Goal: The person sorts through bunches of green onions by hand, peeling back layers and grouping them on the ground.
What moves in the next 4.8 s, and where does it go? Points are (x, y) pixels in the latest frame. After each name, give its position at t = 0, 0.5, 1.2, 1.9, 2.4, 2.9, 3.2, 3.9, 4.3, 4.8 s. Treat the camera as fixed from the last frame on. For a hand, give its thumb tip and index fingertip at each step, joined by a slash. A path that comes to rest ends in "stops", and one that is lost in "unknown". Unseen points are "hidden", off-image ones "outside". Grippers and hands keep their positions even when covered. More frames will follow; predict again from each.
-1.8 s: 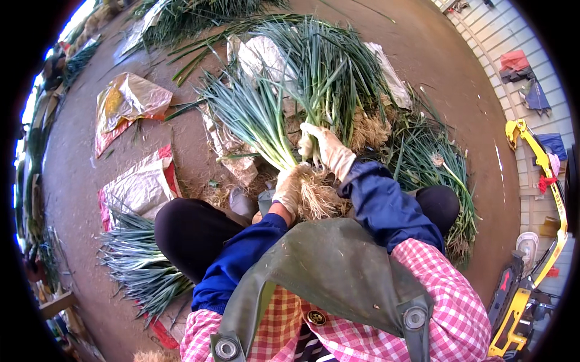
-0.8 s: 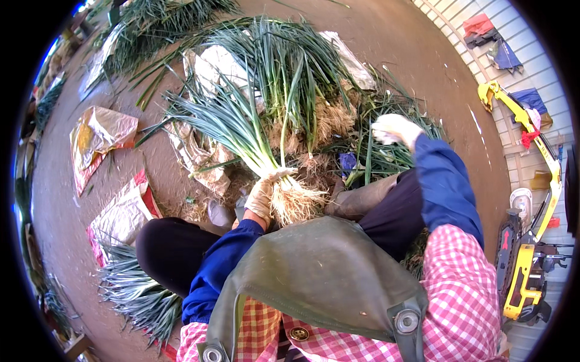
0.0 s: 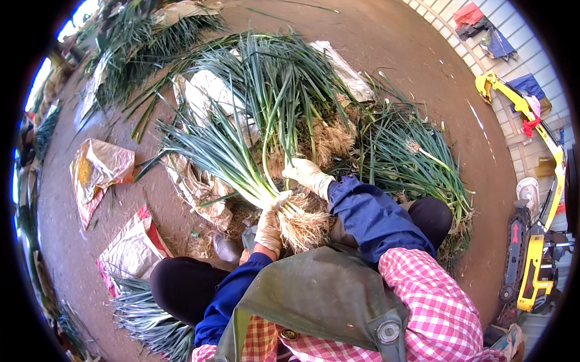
bunch of peeled green onions: (245, 176) (234, 187) (238, 184) (231, 187) (239, 186) (245, 195) (308, 148) (360, 101) (360, 106) (316, 114)
green onion leaf: hidden hidden (280, 159) (333, 148) hidden hidden hidden hidden hidden hidden
left hand: (283, 198)/(287, 192) (270, 201)/(278, 199) (269, 203)/(280, 196) (264, 203)/(274, 197) (274, 213)/(286, 209) (266, 238)/(278, 238) (260, 242)/(278, 219) (294, 153)/(291, 133) (252, 220)/(252, 221) (242, 153)/(228, 132)
right hand: (283, 172)/(286, 172) (283, 245)/(283, 242) (275, 163)/(273, 167) (348, 156)/(352, 169) (281, 159)/(277, 173) (255, 166)/(219, 182) (330, 118)/(265, 88) (342, 88)/(334, 70) (364, 97)/(353, 84) (298, 108)/(283, 94)

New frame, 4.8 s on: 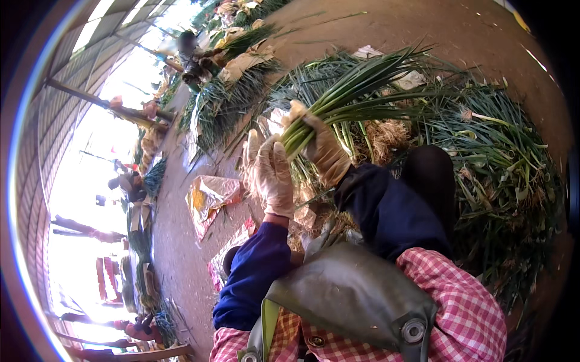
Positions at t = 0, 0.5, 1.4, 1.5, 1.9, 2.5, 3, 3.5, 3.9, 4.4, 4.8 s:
bunch of peeled green onions: (324, 110) (316, 119) (151, 88) (145, 79) (134, 85) (142, 101) (158, 104) (151, 138) (139, 144) (138, 199) (147, 184)
left hand: (274, 151)/(268, 141) (282, 169)/(267, 135) (76, 113)/(77, 111) (66, 115)/(68, 112) (49, 138)/(54, 119) (55, 140)/(56, 123) (69, 131)/(73, 109) (73, 150)/(76, 130) (57, 169)/(56, 151) (55, 210)/(48, 188) (66, 200)/(62, 179)
right hand: (306, 112)/(297, 106) (276, 143)/(270, 135) (300, 161)/(299, 164) (315, 148)/(315, 151) (359, 110)/(356, 111) (287, 126)/(291, 105) (293, 112)/(285, 110) (296, 138)/(297, 138) (357, 122)/(373, 106) (328, 137)/(330, 112) (343, 148)/(348, 145)

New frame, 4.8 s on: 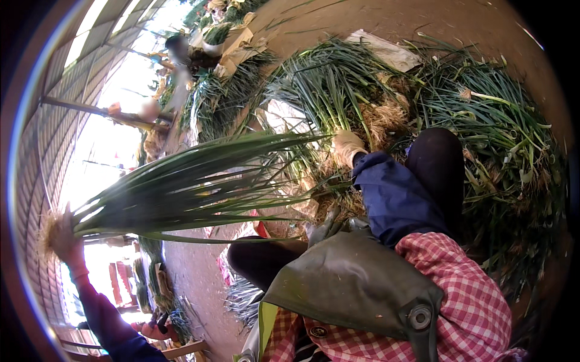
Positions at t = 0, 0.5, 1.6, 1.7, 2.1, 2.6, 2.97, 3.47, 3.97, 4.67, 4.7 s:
bunch of peeled green onions: (145, 199) (144, 223) (178, 213) (182, 210) (156, 295) (258, 306) hidden hidden hidden hidden hidden
clump of unpeeled green onions: hidden hidden hidden hidden hidden (335, 114) (335, 114) (337, 112) (350, 113) (344, 97) (345, 97)
left hand: (71, 221)/(65, 203) (73, 245)/(64, 227) (112, 220)/(108, 201) (108, 235)/(101, 221) (182, 313)/(186, 318) (285, 296)/(289, 290) (228, 288)/(225, 289) (309, 173)/(307, 166) (327, 154)/(319, 156) (317, 150)/(322, 150) (315, 151)/(320, 150)
right hand: (331, 145)/(336, 141) (327, 143)/(328, 134) (338, 151)/(343, 152) (357, 147)/(359, 152) (375, 149)/(373, 152) (363, 140)/(366, 138) (346, 132)/(355, 129) (351, 132)/(356, 133) (358, 135)/(369, 124) (348, 110)/(350, 110) (348, 110)/(351, 110)

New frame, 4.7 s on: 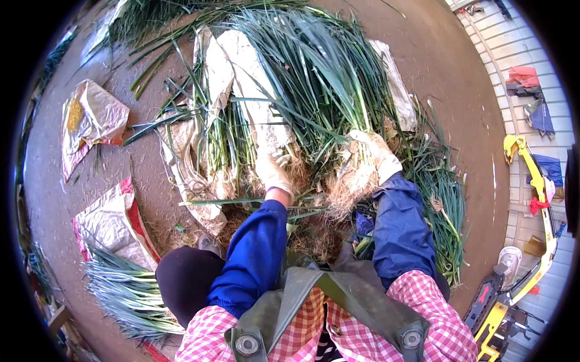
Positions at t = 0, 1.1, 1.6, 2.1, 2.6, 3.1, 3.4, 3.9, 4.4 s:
white sack wrapping green onions: (241, 100) (243, 86) (247, 105) (253, 96) (227, 125) (274, 81) (388, 83) (321, 87) (337, 101)
left hand: (272, 145)/(277, 145) (282, 117)/(284, 110) (210, 109)/(206, 112) (181, 84)/(183, 81) (133, 129)/(138, 122) outside outside (223, 153)/(216, 145) (249, 245)/(248, 244)
right hand: (354, 136)/(352, 133) (284, 114)/(289, 106) (312, 111)/(312, 110) (329, 86)/(324, 84) (319, 118)/(304, 108) (435, 25)/outside (437, 60)/(421, 52) (376, 107)/(372, 109) (410, 122)/(403, 123)

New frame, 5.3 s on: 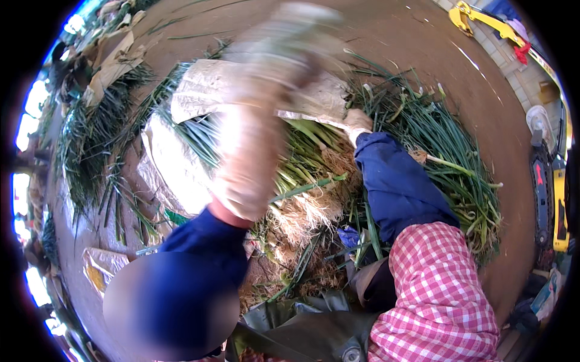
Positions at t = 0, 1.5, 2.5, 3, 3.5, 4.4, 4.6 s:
white sack wrapping green onions: (281, 136) (255, 122) (207, 209) (226, 187) (201, 178) stops
beige sack with green stripe: (168, 213) (191, 241) (188, 301) (180, 300) stops
small bunch of green onions: hidden hidden hidden hidden hidden (214, 260) (212, 277)
left hand: (269, 107)/(278, 64) (177, 271)/(184, 269) (160, 348)/(162, 344) outside (251, 303)/(253, 298) (215, 311)/(218, 303) (232, 301)/(231, 289)
right hand: (352, 117)/(356, 119) (315, 87)/(313, 90) (258, 226)/(252, 190) (351, 123)/(351, 128) (285, 243)/(292, 226) (261, 284)/(262, 281) (250, 311)/(245, 297)

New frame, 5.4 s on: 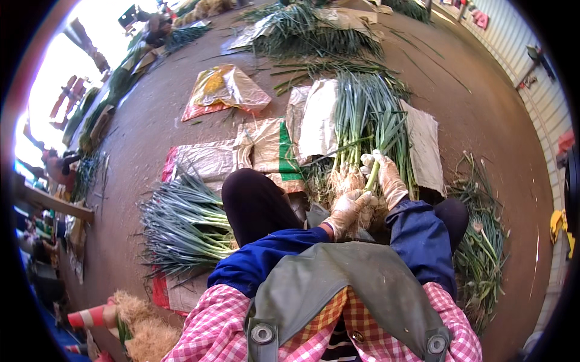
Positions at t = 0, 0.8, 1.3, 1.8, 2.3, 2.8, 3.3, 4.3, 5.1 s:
yellow and orange sack: (224, 92) (224, 92) (224, 92) (224, 92) (224, 92) (224, 92) (226, 92) (431, 130) (509, 325)
small bunch of green onions: (379, 161) (354, 152) (352, 154) (359, 148) (352, 159) (352, 159) (352, 159) hidden hidden
green onion leaf: hidden (380, 218) (532, 221) hidden hidden hidden hidden hidden hidden
left hand: (369, 196)/(373, 201) (337, 172)/(349, 174) (351, 174)/(349, 179) (340, 166)/(336, 172) (266, 117)/(264, 123) (248, 114)/(244, 119) (256, 89)/(256, 89) (477, 146)/(486, 148) (345, 129)/(345, 129)
right hand: (375, 151)/(366, 156) (386, 161)/(396, 179) (549, 237)/(544, 247) (482, 216)/(485, 218) (357, 141)/(371, 127) (362, 142)/(375, 129) (358, 146)/(370, 132) (496, 139)/(499, 139) (482, 315)/(479, 314)

